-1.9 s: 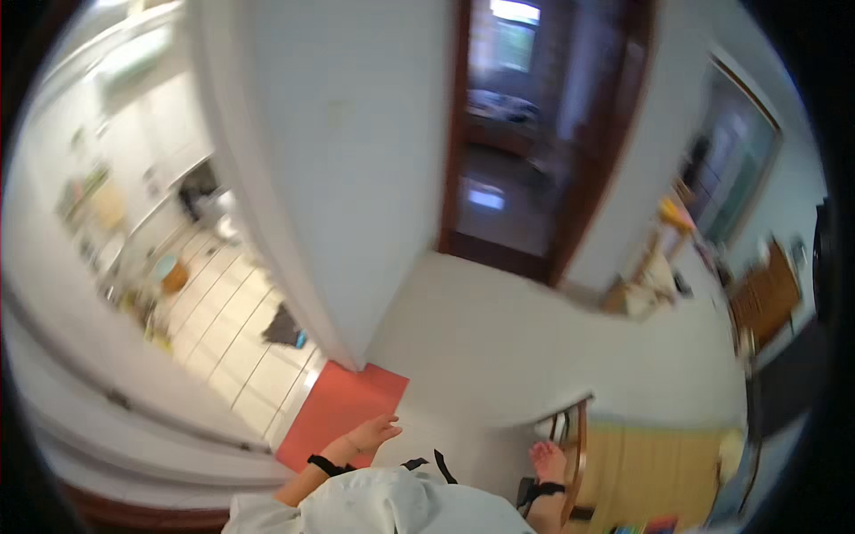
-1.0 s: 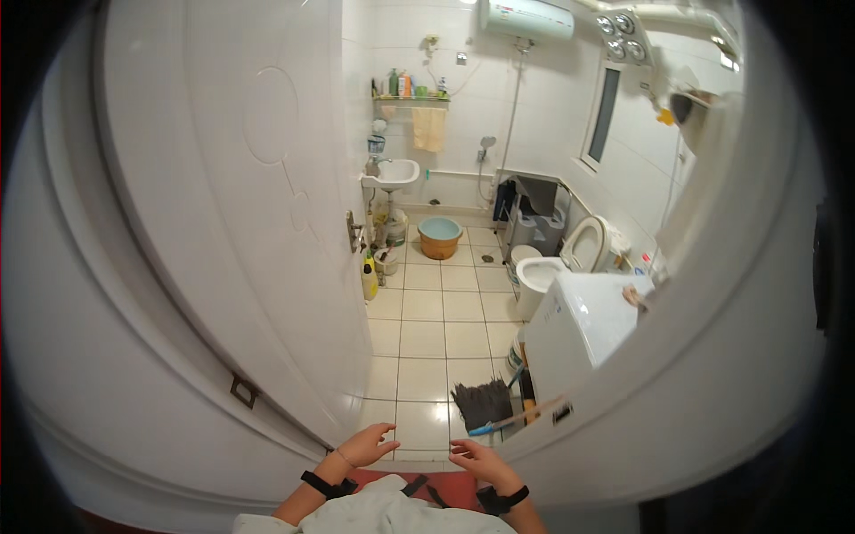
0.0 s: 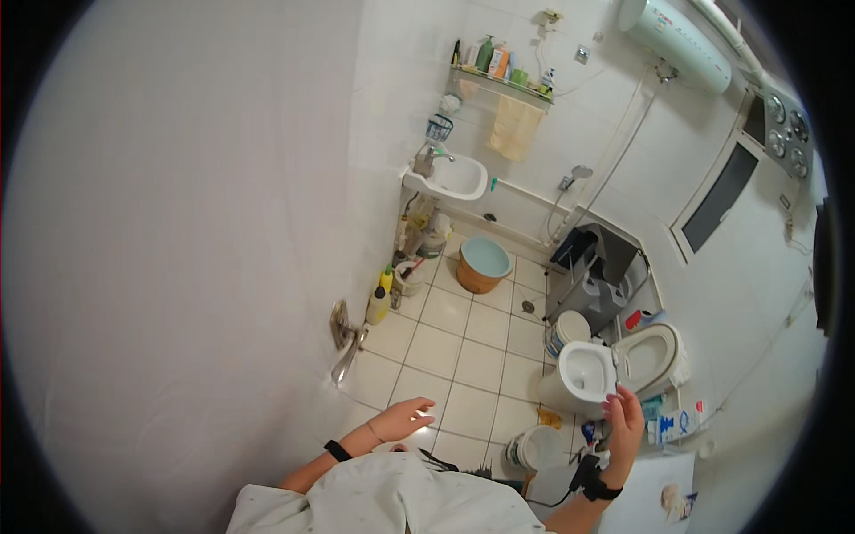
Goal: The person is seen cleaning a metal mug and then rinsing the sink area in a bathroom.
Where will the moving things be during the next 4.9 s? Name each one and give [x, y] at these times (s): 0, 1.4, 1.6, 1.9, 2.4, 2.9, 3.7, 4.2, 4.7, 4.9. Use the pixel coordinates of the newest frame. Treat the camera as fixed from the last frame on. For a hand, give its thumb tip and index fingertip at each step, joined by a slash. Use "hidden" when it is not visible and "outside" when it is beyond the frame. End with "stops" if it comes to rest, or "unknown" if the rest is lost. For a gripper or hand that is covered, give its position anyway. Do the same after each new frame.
left hand: [430, 421]/[433, 406] [469, 212]/[463, 210] [479, 203]/[473, 200] [459, 190]/[454, 188] [447, 186]/[440, 185] [465, 189]/[457, 188] stops
right hand: [616, 403]/[618, 390] [528, 190]/[526, 189] [537, 162]/[535, 159] [562, 141]/[556, 142] [551, 134]/[545, 135] [560, 140]/[552, 137] [558, 138]/[551, 136] [554, 136]/[547, 133] [550, 140]/[542, 139] [525, 117]/[521, 120]

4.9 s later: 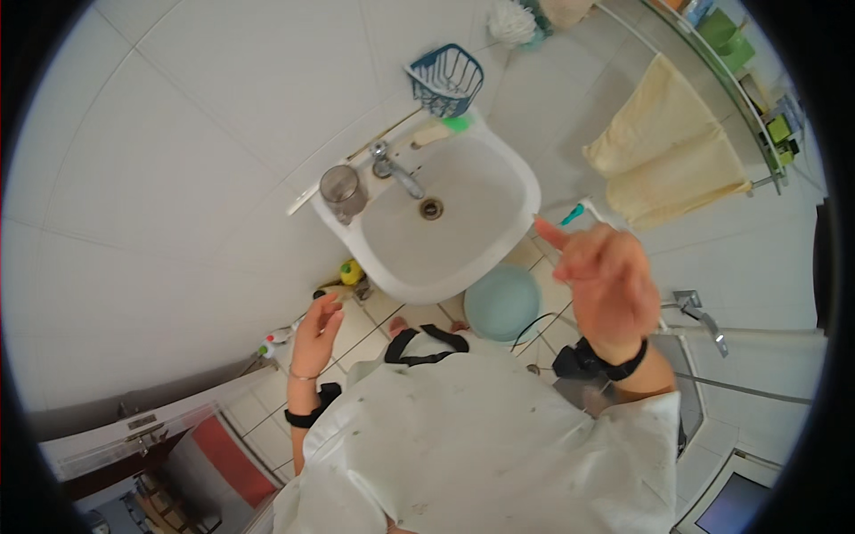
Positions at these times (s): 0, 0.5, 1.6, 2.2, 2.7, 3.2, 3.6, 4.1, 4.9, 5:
left hand: [341, 316]/[336, 296] [345, 318]/[340, 299] [322, 334]/[319, 308] outside [184, 449]/[137, 480] [177, 423]/[141, 433] [208, 337]/[200, 322] [328, 346]/[326, 336] [453, 370]/[448, 355] [457, 371]/[452, 356]
right hand: [632, 286]/[604, 285] [538, 234]/[538, 213] [549, 189]/[555, 173] [613, 147]/[603, 142] [598, 183]/[590, 180] [635, 257]/[627, 253] [632, 291]/[639, 275] [640, 315]/[649, 291] [616, 345]/[612, 342] [616, 346]/[609, 343]

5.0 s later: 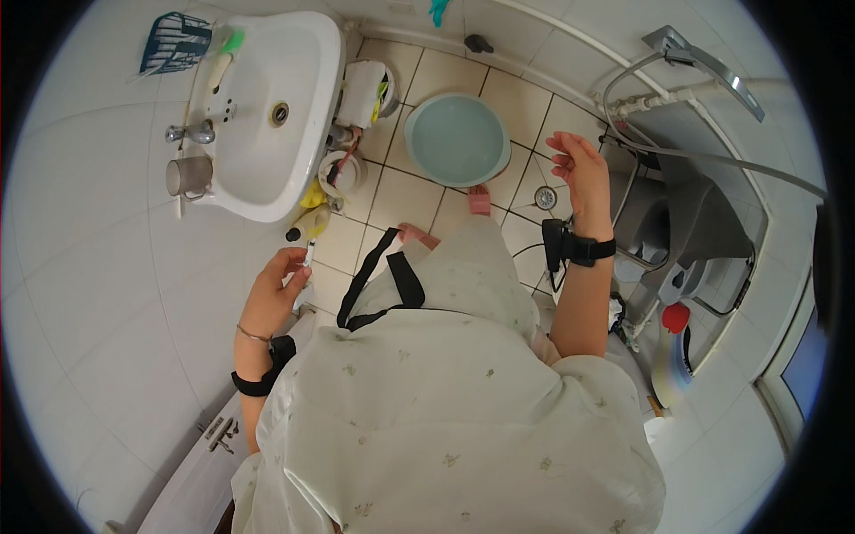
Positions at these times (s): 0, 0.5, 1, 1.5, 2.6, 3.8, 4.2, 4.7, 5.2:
left hand: [308, 272]/[304, 256] [333, 307]/[324, 293] [317, 339]/[309, 324] [307, 354]/[300, 341] [303, 341]/[296, 330] [303, 328]/[294, 315] [297, 317]/[289, 305] [205, 197]/[200, 205] [213, 182]/[219, 186]
right hand: [565, 137]/[556, 136] [479, 133]/[477, 137] [420, 176]/[426, 176] [417, 237]/[425, 232] [383, 180]/[395, 174] [409, 159]/[420, 159] [407, 162]/[419, 162] [470, 111]/[476, 112] [470, 118]/[477, 121]

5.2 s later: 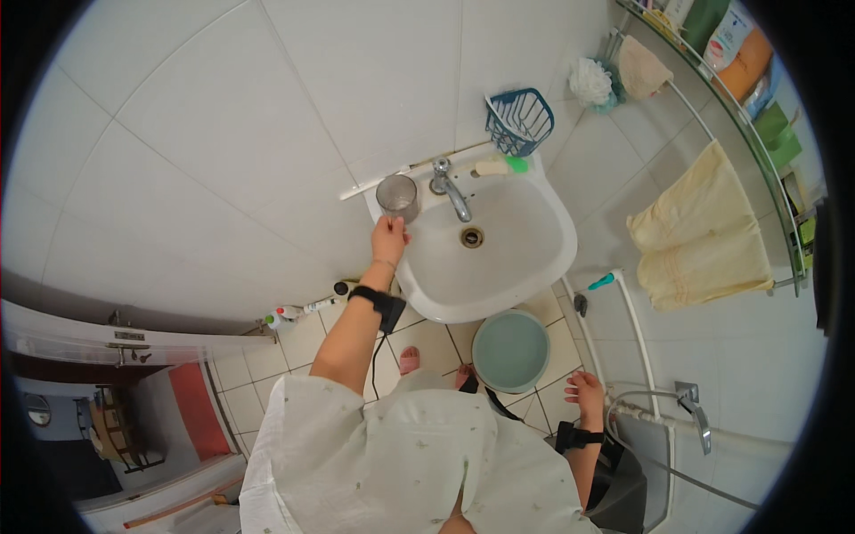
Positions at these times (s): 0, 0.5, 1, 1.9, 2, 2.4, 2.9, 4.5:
translucent gray mug: [397, 198] [354, 230] [438, 260] [601, 346] [601, 345] [589, 338] [577, 338] [469, 313]
left hand: [400, 220]/[398, 228] [351, 265]/[345, 265] [415, 296]/[410, 297] [485, 337]/[498, 314] [480, 335]/[492, 313] [435, 317]/[444, 299] [429, 312]/[437, 297] [447, 340]/[445, 325]
right hand: [576, 374]/[573, 376] [529, 350]/[528, 351] [482, 344]/[509, 313] [561, 356]/[640, 328] [560, 356]/[640, 328] [560, 346]/[633, 322] [555, 346]/[622, 324] [473, 355]/[526, 277]

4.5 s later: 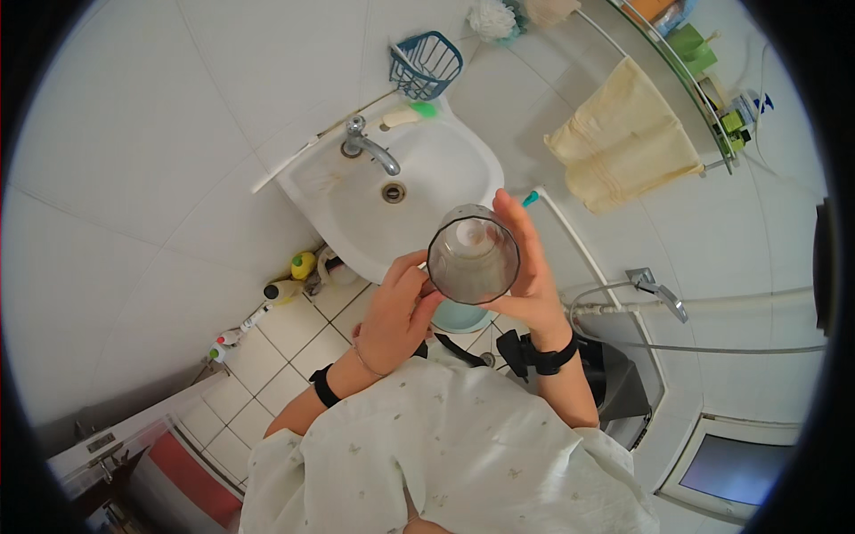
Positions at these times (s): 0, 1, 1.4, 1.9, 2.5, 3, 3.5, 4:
translucent gray mug: [473, 255] [462, 260] [403, 233] [372, 220] [383, 214] [387, 210] stops
left hand: [441, 294]/[434, 280] [435, 303]/[425, 288] [383, 262]/[393, 271] [359, 246]/[373, 248] [377, 239]/[392, 235] [383, 236]/[397, 232] stops
right hand: [476, 299]/[504, 204] [503, 259]/[485, 218] [448, 241]/[451, 227] [415, 160]/[424, 141] [352, 137]/[365, 123] [381, 127]/[383, 121] [419, 182]/[407, 180] [407, 152]/[394, 150]

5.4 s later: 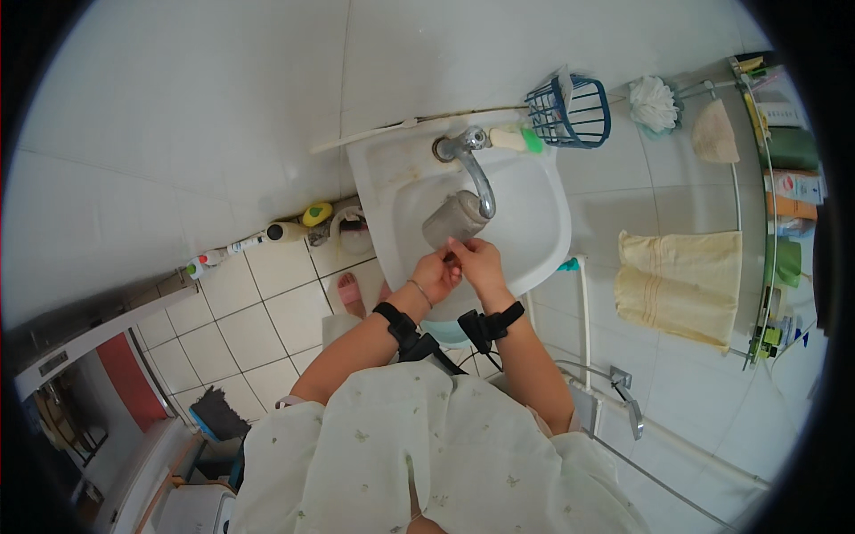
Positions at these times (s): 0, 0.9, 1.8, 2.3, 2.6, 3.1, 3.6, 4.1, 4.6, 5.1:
translucent gray mug: [454, 220] [441, 225] [441, 239] [432, 242] [429, 247] [442, 248] [440, 262] [429, 252] [382, 184] [426, 250]
left hand: [447, 244]/[460, 248] [448, 248]/[450, 260] [432, 266]/[429, 274] [420, 263]/[416, 271] [409, 261]/[406, 272] [423, 250]/[413, 262] [425, 261]/[411, 270] [405, 262]/[397, 270] [365, 196]/[361, 213] [399, 254]/[395, 266]
right hand: [447, 241]/[454, 252] [479, 232]/[484, 226] [492, 187]/[505, 178] [534, 329]/[541, 319] [532, 375]/[539, 363] [500, 432]/[502, 426] [430, 466]/[431, 460] [423, 488]/[429, 483] [432, 494]/[436, 488] [421, 491]/[426, 486]

